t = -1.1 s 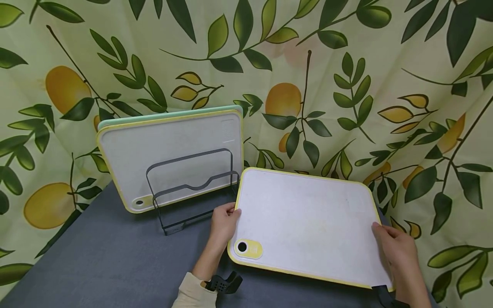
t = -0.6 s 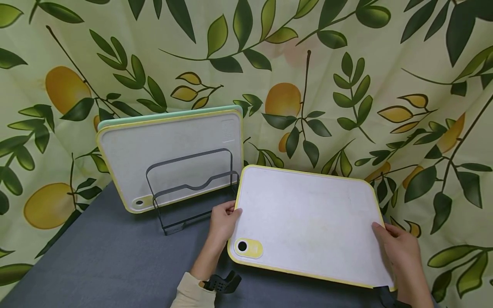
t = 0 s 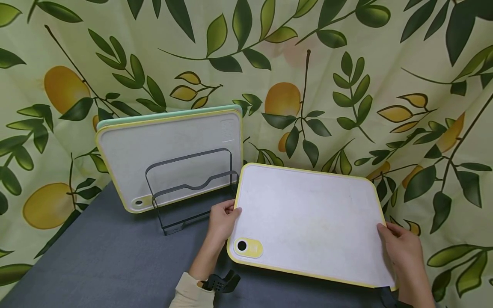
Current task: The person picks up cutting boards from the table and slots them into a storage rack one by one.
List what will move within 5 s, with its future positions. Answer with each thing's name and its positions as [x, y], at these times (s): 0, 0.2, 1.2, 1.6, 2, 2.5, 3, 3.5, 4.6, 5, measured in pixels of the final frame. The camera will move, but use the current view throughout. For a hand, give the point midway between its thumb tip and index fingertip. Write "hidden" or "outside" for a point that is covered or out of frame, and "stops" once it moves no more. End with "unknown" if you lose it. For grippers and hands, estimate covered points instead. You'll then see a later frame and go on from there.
white cutting board with yellow rim: [308, 222] [309, 222] [311, 219] [308, 217] [304, 215] [298, 211] [294, 209] [287, 207] [261, 186] [251, 171]
left hand: [242, 206] [242, 206] [241, 203] [237, 200] [232, 199] [226, 198] [220, 197] [212, 197] [180, 186] [166, 178]
right hand: [390, 225] [391, 224] [395, 222] [393, 220] [389, 218] [383, 216] [379, 215] [373, 212] [348, 183] [338, 166]

